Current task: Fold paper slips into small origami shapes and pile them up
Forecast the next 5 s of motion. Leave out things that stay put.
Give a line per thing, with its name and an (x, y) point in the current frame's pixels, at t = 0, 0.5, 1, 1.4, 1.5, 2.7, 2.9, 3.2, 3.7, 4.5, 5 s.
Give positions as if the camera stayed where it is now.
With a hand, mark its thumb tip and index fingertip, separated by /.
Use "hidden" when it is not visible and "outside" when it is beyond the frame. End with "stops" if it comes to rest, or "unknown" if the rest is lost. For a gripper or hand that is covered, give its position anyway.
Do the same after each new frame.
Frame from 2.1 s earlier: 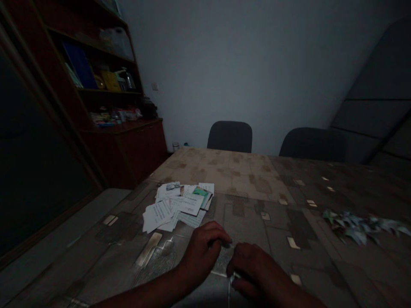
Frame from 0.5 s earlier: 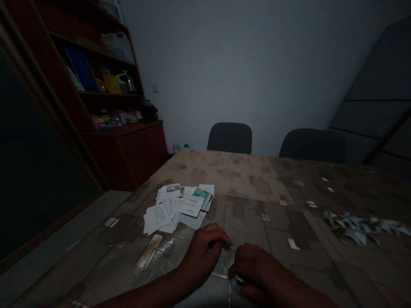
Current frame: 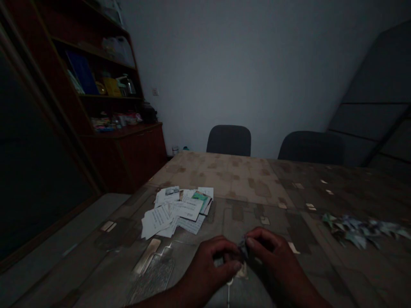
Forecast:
small folded printed paper slip: (243, 250) (235, 256) (236, 254) (236, 255) (237, 256) (234, 258) (234, 258) (235, 261) (238, 257) (237, 261) (237, 263)
left hand: (237, 265)/(240, 261) (234, 265)/(231, 274) (232, 259)/(234, 268) (233, 258)/(237, 265) (233, 258)/(236, 266) (238, 253)/(236, 266) (237, 250)/(235, 265) (235, 246)/(236, 271) (237, 258)/(241, 268) (235, 259)/(236, 269) (232, 265)/(235, 270)
right hand: (245, 241)/(246, 250) (239, 255)/(237, 260) (241, 255)/(238, 256) (241, 256)/(239, 262) (241, 257)/(239, 263) (245, 266)/(235, 259) (246, 268)/(235, 255) (248, 270)/(235, 256) (243, 259)/(243, 265) (242, 260)/(243, 268) (245, 262)/(243, 269)

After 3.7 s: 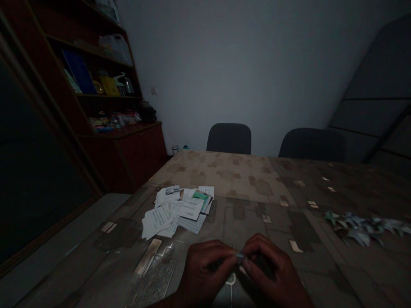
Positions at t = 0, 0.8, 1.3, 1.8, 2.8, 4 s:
small folded printed paper slip: (240, 257) (239, 260) (239, 263) (238, 268) (239, 270) (237, 254)
left hand: (239, 258)/(244, 268) (237, 259)/(238, 269) (234, 265)/(237, 270) (235, 267)/(235, 272) (238, 266)/(237, 272) (239, 248)/(232, 252)
right hand: (245, 259)/(246, 265) (244, 260)/(245, 268) (247, 262)/(245, 269) (244, 267)/(246, 272) (246, 266)/(245, 271) (244, 252)/(240, 254)

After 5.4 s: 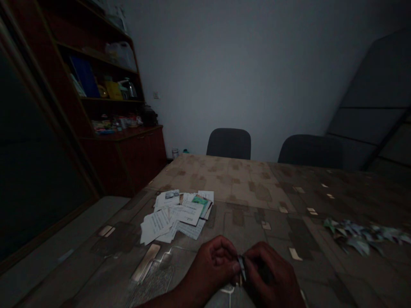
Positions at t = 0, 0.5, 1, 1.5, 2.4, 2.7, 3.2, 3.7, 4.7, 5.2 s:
left hand: (243, 265)/(232, 259) (243, 273)/(234, 261) (242, 272)/(236, 262) (242, 272)/(236, 264) (240, 269)/(235, 264) (241, 266)/(233, 262) (241, 270)/(234, 263) (241, 271)/(234, 264) (243, 272)/(231, 265) (235, 269)/(229, 263)

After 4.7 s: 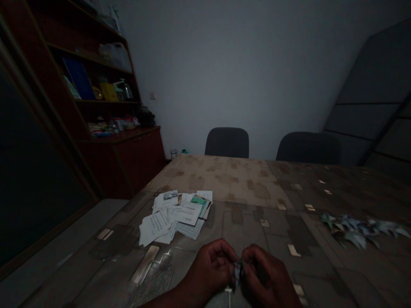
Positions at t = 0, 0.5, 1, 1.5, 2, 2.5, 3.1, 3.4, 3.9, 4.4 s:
small folded printed paper slip: (237, 271) (235, 269) (235, 262) (235, 260) (234, 263) (235, 265) (238, 265) (237, 261) (239, 266) (241, 269)
left hand: (242, 270)/(231, 264) (234, 267)/(228, 261) (231, 255)/(230, 262) (233, 257)/(228, 258) (235, 251)/(227, 260) (237, 254)/(229, 267) (238, 260)/(230, 268) (238, 258)/(229, 269) (235, 267)/(238, 276) (235, 272)/(238, 279)
right hand: (247, 263)/(245, 272) (245, 264)/(243, 271) (242, 258)/(240, 264) (246, 255)/(239, 259) (240, 259)/(234, 261) (237, 263)/(240, 267) (241, 257)/(244, 261) (244, 260)/(240, 265) (241, 260)/(245, 270) (241, 270)/(244, 272)

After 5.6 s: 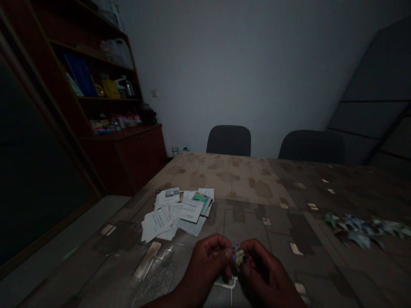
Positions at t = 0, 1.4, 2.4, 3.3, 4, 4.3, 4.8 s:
left hand: (235, 249)/(231, 256) (247, 270)/(235, 259) (241, 256)/(238, 257) (244, 260)/(237, 260) (242, 262)/(233, 260) (243, 261)/(236, 259) (235, 264)/(234, 262)

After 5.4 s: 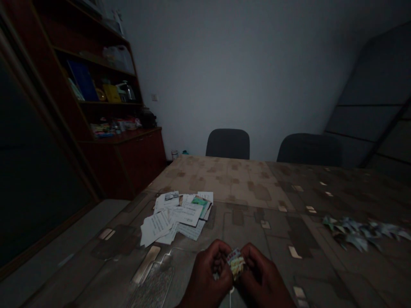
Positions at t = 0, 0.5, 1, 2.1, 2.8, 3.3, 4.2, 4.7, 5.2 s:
small folded printed paper slip: (236, 263) (234, 266) (241, 270) (239, 272) (235, 268) stops
left hand: (231, 270)/(232, 266) (230, 278)/(229, 274) (241, 266)/(234, 269) (242, 269)/(235, 268) (237, 278)/(234, 265) (242, 275)/(233, 262) (239, 261)/(232, 261) (240, 259)/(233, 262) (239, 258)/(233, 260)
right hand: (235, 268)/(238, 272) (242, 270)/(237, 264) (245, 266)/(239, 268) (244, 263)/(240, 267) (245, 265)/(239, 270) (245, 264)/(237, 265) (241, 263)/(236, 264) (243, 259)/(241, 265) (243, 257)/(240, 266)

